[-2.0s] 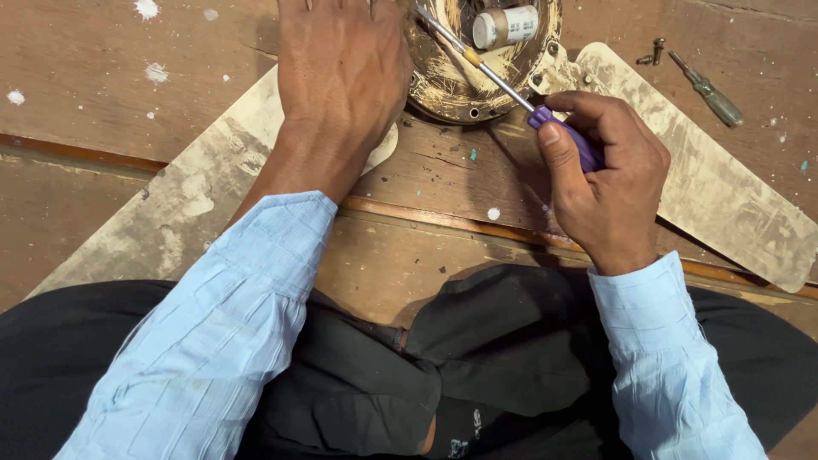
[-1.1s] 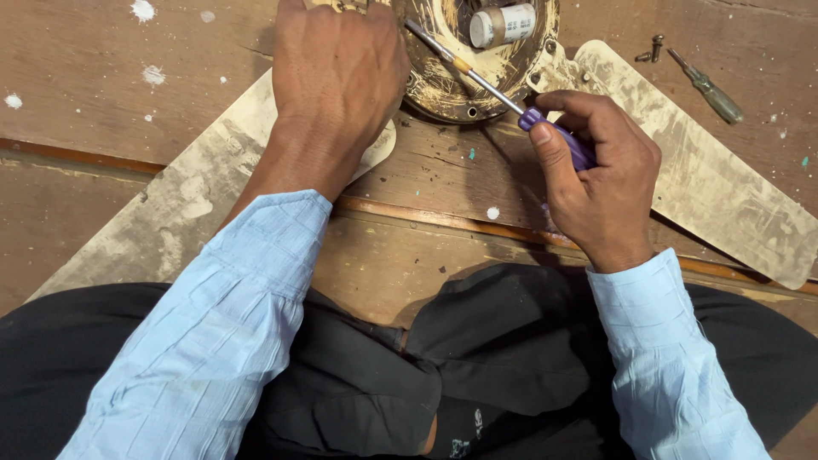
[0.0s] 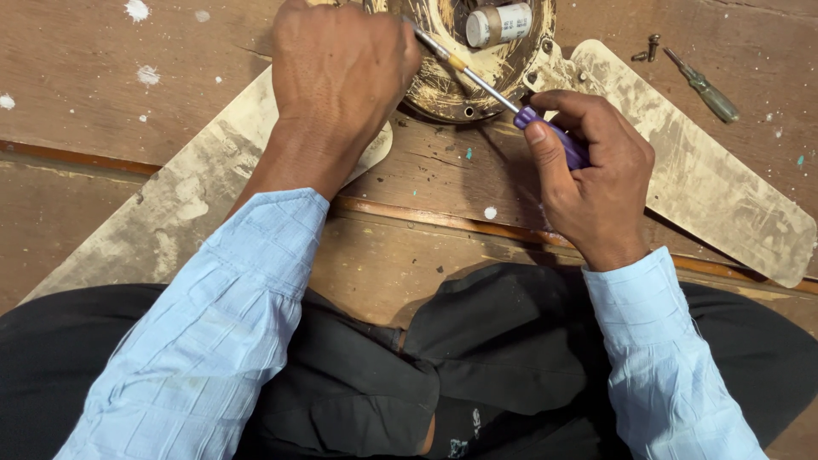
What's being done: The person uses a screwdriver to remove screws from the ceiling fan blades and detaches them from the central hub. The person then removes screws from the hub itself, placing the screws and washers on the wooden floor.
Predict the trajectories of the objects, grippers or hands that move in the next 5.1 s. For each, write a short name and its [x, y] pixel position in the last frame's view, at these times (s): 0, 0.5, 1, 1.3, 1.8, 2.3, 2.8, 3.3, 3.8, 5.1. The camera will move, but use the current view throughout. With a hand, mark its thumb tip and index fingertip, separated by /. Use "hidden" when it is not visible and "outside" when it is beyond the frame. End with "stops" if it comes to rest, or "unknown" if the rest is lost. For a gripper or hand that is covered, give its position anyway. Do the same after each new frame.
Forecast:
purple-handled screwdriver: [514, 109] [533, 92] [551, 111] [559, 106] [676, 67] [676, 38] [655, 57] [547, 148] [537, 148] [601, 102]
dirty cream fan blade: [164, 220] [164, 220] [164, 220] [164, 220] [164, 220] [164, 220] [164, 220] [165, 228] [77, 165] [47, 123]
left hand: [406, 25]/[371, 60] [426, 30]/[402, 16] [527, 123]/[501, 105] [527, 139]/[487, 108] [438, 164]/[429, 118] [445, 173]/[445, 124] [437, 183]/[435, 135] [353, 203]/[282, 64] [320, 159]/outside [420, 143]/[418, 75]
right hand: [531, 121]/[542, 109] [547, 121]/[543, 83] [518, 138]/[535, 114] [532, 123]/[548, 113] [650, 77]/[665, 71] [656, 56]/[671, 43] [640, 74]/[653, 63] [541, 170]/[553, 149] [537, 174]/[548, 154] [593, 144]/[616, 102]

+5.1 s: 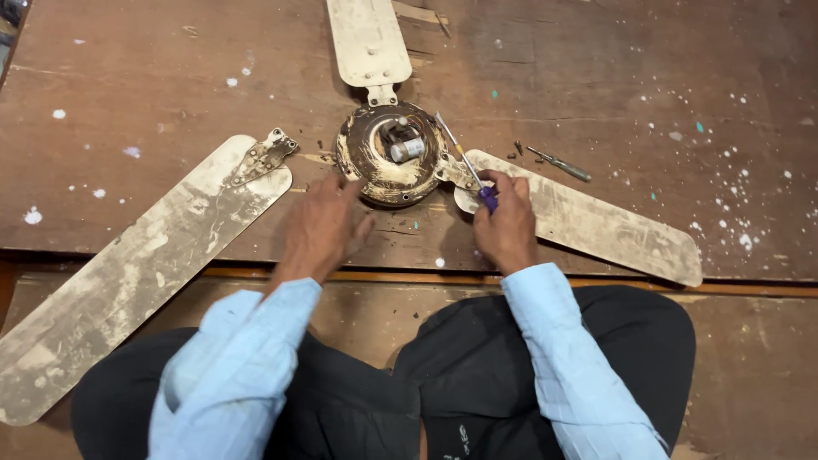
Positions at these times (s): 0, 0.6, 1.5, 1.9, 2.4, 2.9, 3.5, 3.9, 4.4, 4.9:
purple-handled screwdriver: [476, 176] [510, 164] [484, 157] [482, 155] [464, 137] [462, 151] [457, 142] [474, 140] stops
left hand: [370, 223]/[360, 185] [407, 248]/[405, 207] [406, 248]/[404, 224] [408, 245]/[403, 228] [408, 246]/[404, 224] [406, 240]/[401, 226] [408, 239]/[403, 223] stops
right hand: [482, 202]/[484, 175] [525, 144]/[546, 119] [507, 150]/[538, 120] [504, 154]/[534, 128] [506, 103]/[499, 95] [484, 115]/[472, 134] [462, 132]/[477, 126] [498, 114]/[510, 99] [487, 113]/[511, 111] [490, 113]/[512, 124]

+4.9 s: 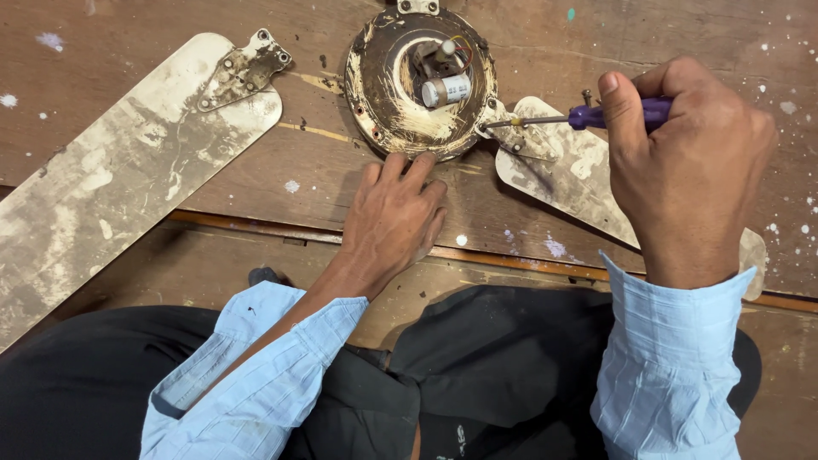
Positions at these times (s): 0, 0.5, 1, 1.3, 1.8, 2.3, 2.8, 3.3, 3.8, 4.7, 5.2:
purple-handled screwdriver: [573, 118] [562, 115] [556, 114] [566, 117] [576, 124] [574, 130] [577, 132] [568, 138] [557, 141] [567, 142] [565, 149]
right hand: [610, 76]/[637, 99] [594, 108]/[628, 86] [578, 109]/[614, 86] [606, 92]/[613, 83] [615, 95]/[631, 96] [606, 102]/[620, 98] [603, 107]/[623, 98] [582, 126]/[608, 108] [577, 149]/[590, 118] [594, 126]/[607, 126] [577, 135]/[600, 126]

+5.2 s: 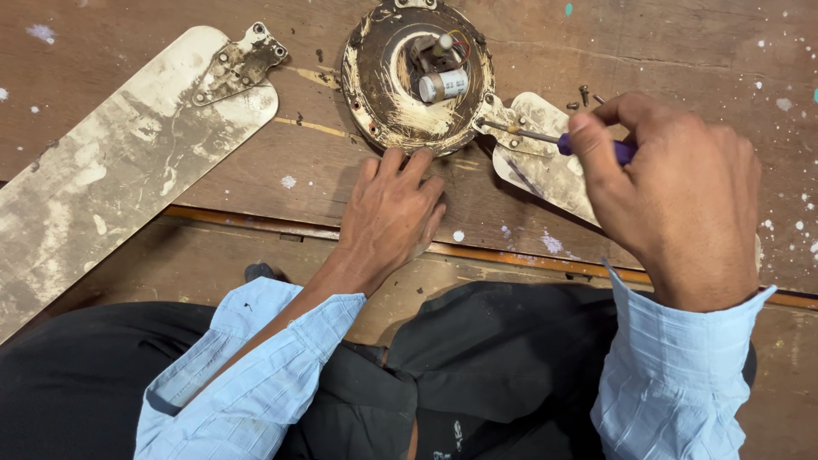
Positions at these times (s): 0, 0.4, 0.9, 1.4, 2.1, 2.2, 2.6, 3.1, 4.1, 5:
purple-handled screwdriver: [564, 143] [556, 135] [556, 136] [562, 133] [556, 138] [558, 135] [536, 133] [562, 133] [539, 160] [608, 116]
right hand: [576, 128]/[599, 119] [566, 145]/[588, 119] [572, 146]/[593, 113] [581, 142]/[600, 117] [566, 150]/[589, 121] [568, 136]/[601, 115] [549, 138]/[572, 111] [550, 115]/[557, 114] [470, 129]/[481, 122] [588, 118]/[598, 110]

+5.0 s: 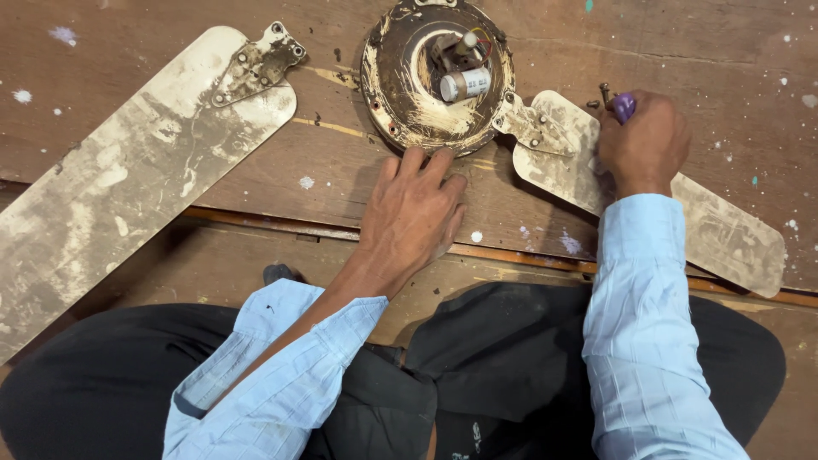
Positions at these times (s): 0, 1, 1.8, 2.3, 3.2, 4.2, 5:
purple-handled screwdriver: [626, 112] [643, 36] [633, 33] [608, 55] [617, 48] [620, 29] [621, 30]
small dark screw: [509, 97] [509, 97] [515, 88] [521, 82] [524, 90] stops
right hand: [605, 115]/[616, 107] outside/[704, 24] outside/[703, 56] outside/[679, 80] [744, 27]/[700, 42] [694, 11]/[656, 19] [695, 12]/[652, 23]

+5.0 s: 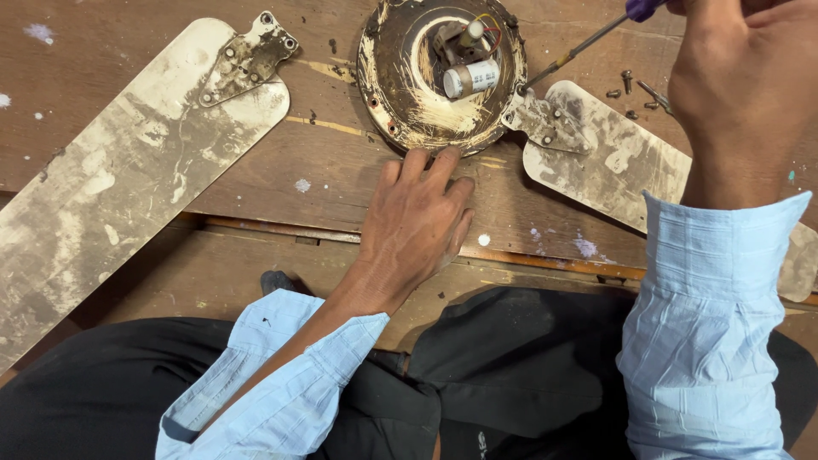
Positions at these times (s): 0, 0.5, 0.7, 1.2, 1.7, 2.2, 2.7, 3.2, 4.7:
purple-handled screwdriver: [631, 14] [629, 21] [625, 21] [623, 24] [621, 27] [629, 24] [618, 21] [629, 26] [626, 21]
right hand: outside/[667, 4] outside/[714, 3] [763, 3]/[726, 1] unknown

